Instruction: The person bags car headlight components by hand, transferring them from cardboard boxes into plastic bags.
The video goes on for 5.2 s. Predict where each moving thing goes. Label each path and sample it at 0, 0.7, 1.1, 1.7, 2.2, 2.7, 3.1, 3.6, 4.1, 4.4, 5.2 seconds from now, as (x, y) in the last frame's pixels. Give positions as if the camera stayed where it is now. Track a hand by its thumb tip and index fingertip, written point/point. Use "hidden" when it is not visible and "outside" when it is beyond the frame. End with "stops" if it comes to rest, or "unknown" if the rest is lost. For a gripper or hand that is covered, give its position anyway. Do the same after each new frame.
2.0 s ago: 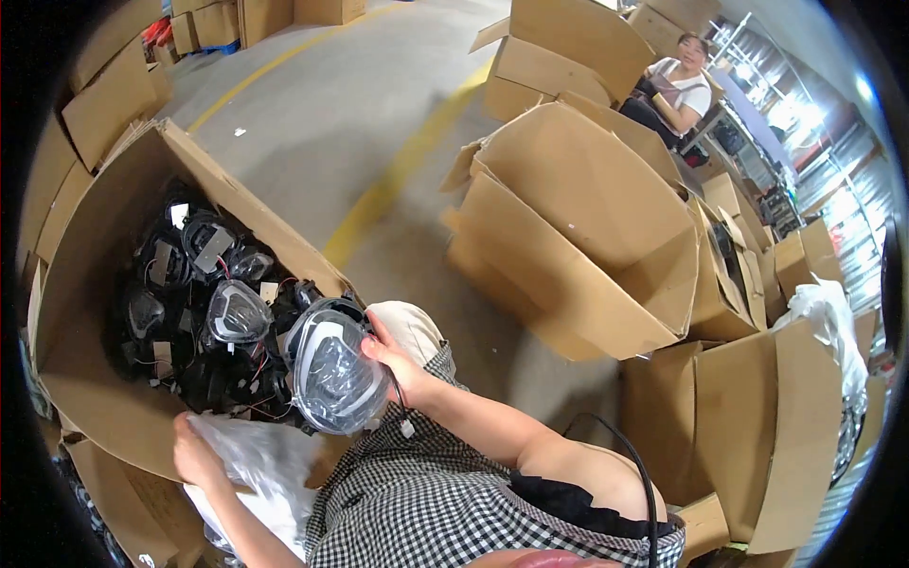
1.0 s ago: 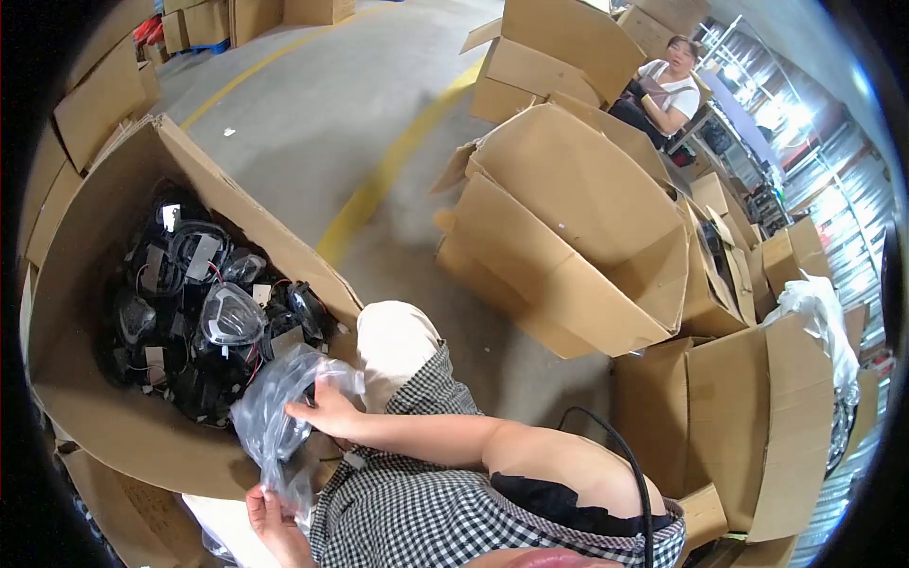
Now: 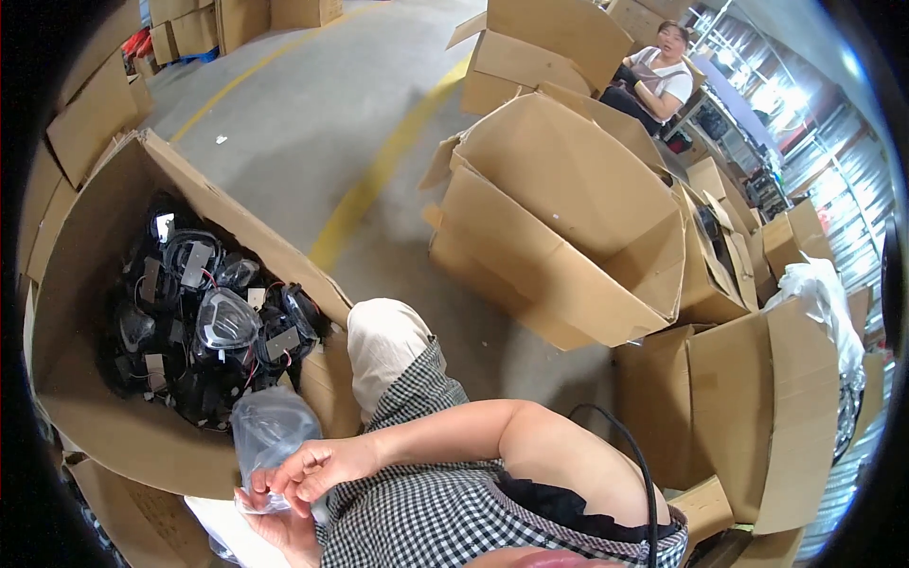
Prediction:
black headlight unit with clear lens: (277, 433) (282, 517) hidden hidden hidden hidden hidden hidden hidden hidden hidden
clear plastic bag: (274, 440) (275, 522) hidden hidden hidden hidden hidden hidden hidden hidden hidden
black headlight with clear lens: (226, 319) (226, 319) (226, 319) (226, 319) (226, 319) (226, 319) (226, 319) (223, 319) (201, 406) (203, 429) (273, 435)
black headlight with clear lens: (237, 270) (237, 270) (237, 270) (237, 270) (237, 270) (237, 270) (237, 270) (241, 270) (262, 316) (280, 321) (327, 454)
clear plastic bag: hidden hidden hidden (247, 524) (257, 479) (269, 467) (269, 422) (273, 353) (233, 456) (206, 476) (232, 470)
left hand: (229, 495)/(260, 488) outside unknown
right hand: (305, 505)/(274, 503) (250, 502)/(236, 501) (283, 565)/(258, 554) (253, 518)/(247, 514) (281, 496)/(282, 467) (320, 407)/(291, 374) (266, 349)/(246, 332) (251, 280)/(243, 239) (286, 333)/(270, 312) (320, 347)/(303, 301) (331, 409)/(285, 368)

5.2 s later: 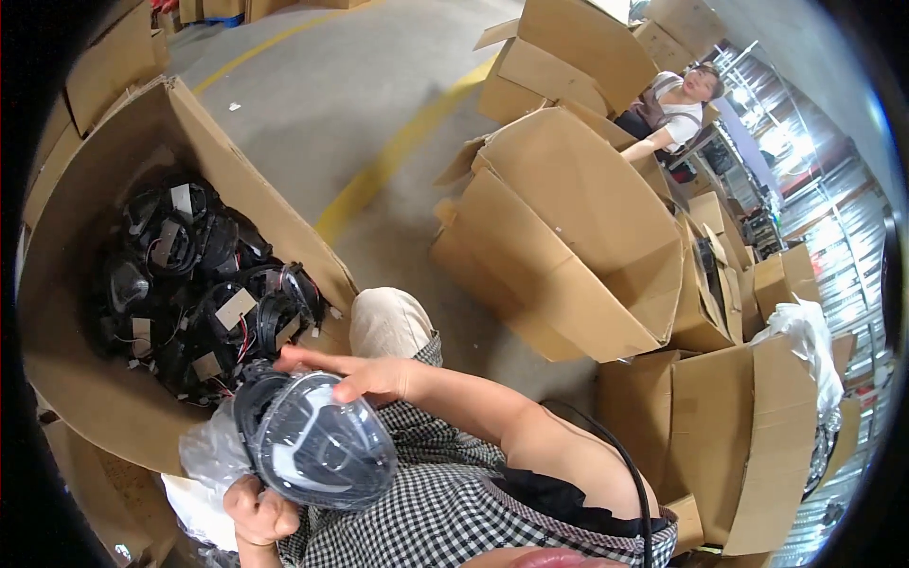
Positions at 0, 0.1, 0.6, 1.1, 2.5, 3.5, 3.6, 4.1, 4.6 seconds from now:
black headlight with clear lens: (270, 419) (269, 419) (259, 484) (252, 422) hidden hidden hidden hidden hidden
black headlight with clear lens: (327, 443) (328, 444) (318, 472) (266, 405) (289, 430) (274, 549) (275, 539) (280, 498) (259, 507)
clear plastic bag: (216, 452) (216, 444) (212, 402) (249, 372) (286, 433) (266, 550) (264, 546) (268, 492) (249, 493)
left hand: (284, 498)/(284, 496) (280, 496)/(279, 494) (176, 381)/(170, 362) (213, 474)/(185, 456) (236, 478)/(263, 469) (226, 545)/(225, 564) (230, 535)/(227, 546) (227, 530)/(237, 544) (213, 534)/(209, 532)
right hand: (338, 397)/(285, 348) (349, 398)/(283, 369) (308, 409)/(270, 422) (285, 367)/(288, 355) (317, 504)/(265, 477) (274, 566)/(226, 538) (276, 556)/(233, 530) (239, 466)/(228, 452) (249, 443)/(246, 444)

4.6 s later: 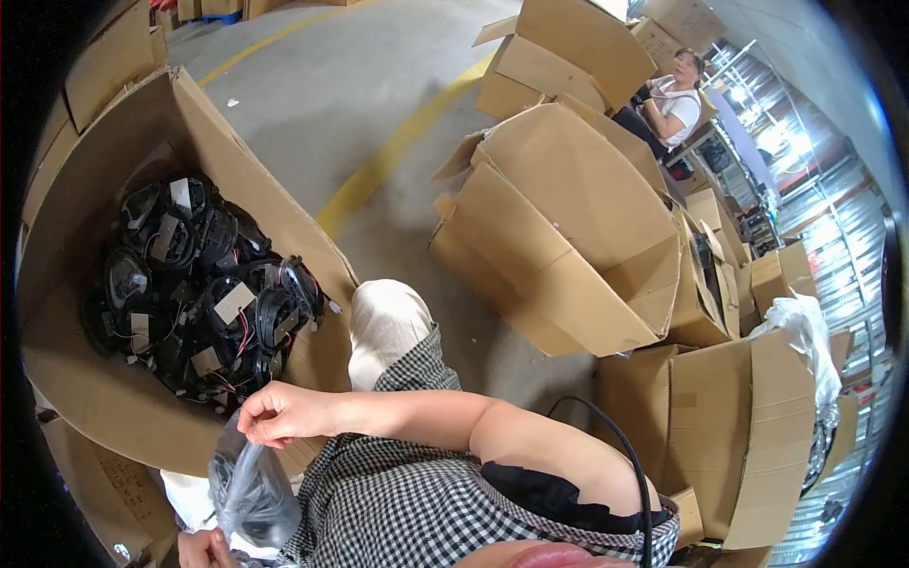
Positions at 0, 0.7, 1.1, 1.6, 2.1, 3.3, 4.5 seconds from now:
black headlight with clear lens: (260, 504) (284, 479) (276, 496) (297, 465) (246, 521) hidden hidden
clear plastic bag: (250, 490) (276, 486) (266, 496) (293, 469) (241, 521) hidden hidden
clear plastic bag: hidden hidden hidden hidden hidden (226, 426) (266, 445)
left hand: (214, 532)/(210, 531) (242, 514)/(245, 518) (245, 533)/(243, 492) (273, 522)/(274, 512) outside (218, 478)/(232, 457) (231, 464)/(226, 443)
right hand: (249, 439)/(246, 439) (279, 475)/(267, 465) (280, 511)/(243, 477) (282, 469)/(270, 448) (250, 471)/(225, 453) (260, 380)/(250, 378) (307, 420)/(265, 372)

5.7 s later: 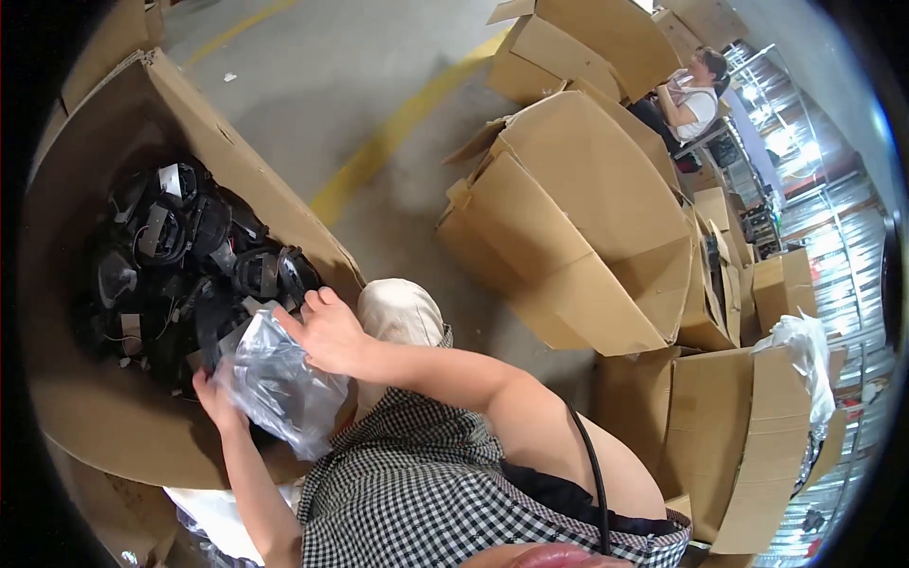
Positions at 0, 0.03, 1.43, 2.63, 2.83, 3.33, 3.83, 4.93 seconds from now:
clear plastic bag: (281, 383) (278, 382) (252, 432) (292, 418) (308, 429) (287, 447) (262, 439) (258, 459)
black headlight unit with clear lens: (227, 338) (222, 335) (339, 328) (305, 408) (310, 432) (308, 430) (277, 428) (259, 457)
left hand: (224, 359)/(211, 355) (220, 369)/(208, 365) (179, 444)/(169, 430) (262, 484)/(261, 482) (259, 484)/(253, 482) (224, 486)/(205, 467) (208, 487)/(195, 475) (270, 515)/(274, 510)
right hand: (306, 352)/(281, 316) (305, 350)/(281, 313) (383, 306)/(339, 300) (336, 405)/(330, 366) (363, 436)/(365, 416) (361, 451)/(364, 440) (327, 423)/(322, 417) (283, 517)/(259, 519)

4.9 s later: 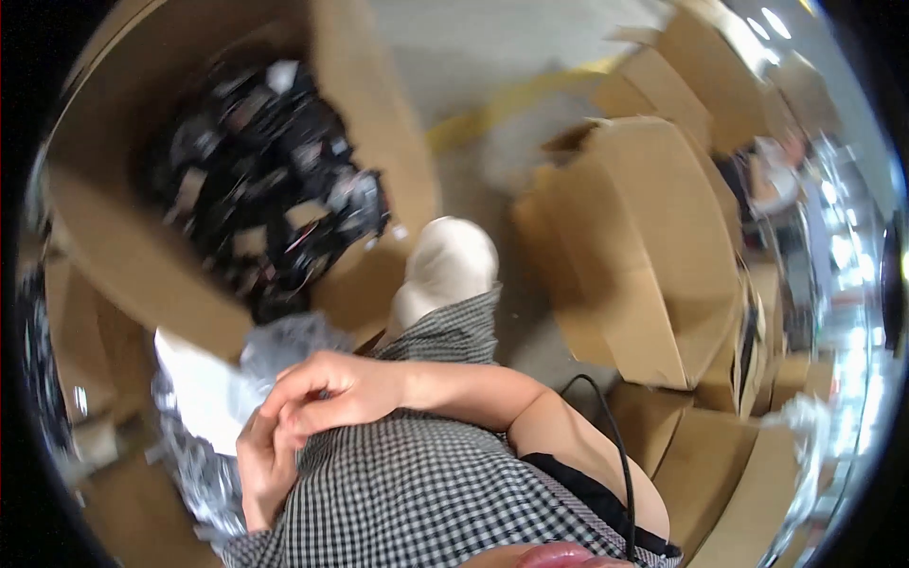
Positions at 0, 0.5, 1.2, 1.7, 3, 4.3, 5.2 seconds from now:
clear plastic bag: (288, 352) (207, 447) hidden hidden hidden hidden hidden
black headlight unit with clear lens: (291, 351) (216, 440) hidden hidden hidden hidden hidden
clear plastic bag: hidden hidden (234, 368) (236, 347) (264, 317) (303, 211) (297, 391)
black headlight unit with clear lens: hidden hidden hidden hidden hidden (241, 164) (417, 298)
left hand: (271, 418)/(274, 414) (160, 564)/(190, 563) (198, 367)/(208, 379) (198, 361)/(191, 363) (185, 326)/(193, 316) (223, 193)/(225, 199) (265, 337)/(244, 322)
right hand: (297, 425)/(264, 418) (247, 324)/(232, 313) (254, 331)/(237, 333) (254, 301)/(247, 298) (341, 263)/(339, 251) (333, 154)/(347, 131) (476, 265)/(408, 253)

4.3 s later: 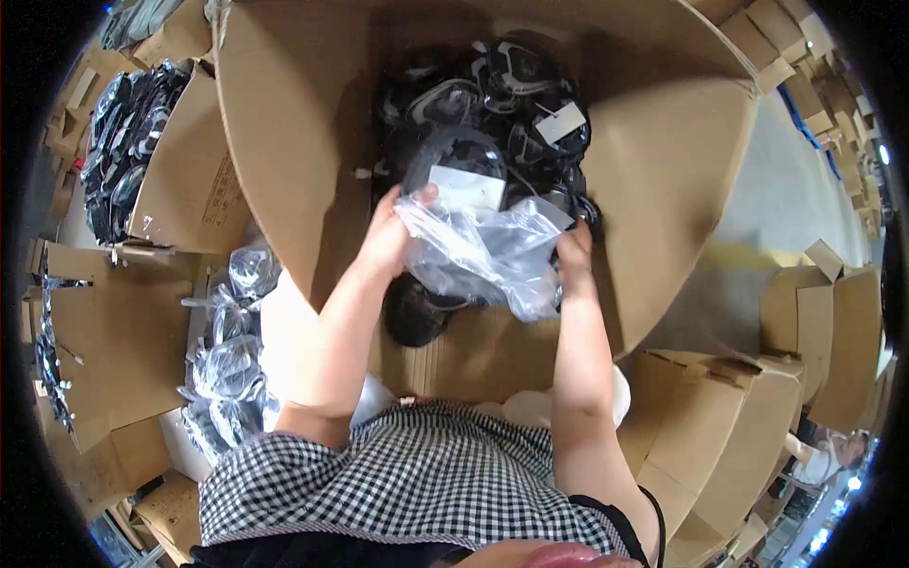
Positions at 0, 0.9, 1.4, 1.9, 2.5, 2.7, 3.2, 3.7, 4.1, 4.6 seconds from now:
clear plastic bag: (486, 253) (399, 414) (419, 389) (461, 334) (374, 431) (441, 445) (344, 411) (328, 468) (232, 484) hidden
black headlight unit with clear lens: (459, 173) (543, 401) (426, 425) (483, 330) (363, 426) (354, 419) (332, 400) (325, 463) (239, 488) hidden
left hand: (430, 191)/(421, 190) (408, 362)/(393, 332) (396, 319)/(404, 313) (370, 390)/(371, 377) (428, 430)/(454, 422) (423, 413)/(459, 417) (366, 422)/(399, 415) (287, 471)/(261, 474) (224, 501)/(222, 512) (326, 345)/(337, 346)
right hand: (539, 220)/(557, 203) (606, 411)/(561, 363) (485, 402)/(443, 348) (497, 344)/(523, 316) (521, 533)/(493, 432) (506, 535)/(466, 485) outside/(417, 529) (516, 490)/(500, 461) (356, 369)/(344, 353) (374, 377)/(362, 364)

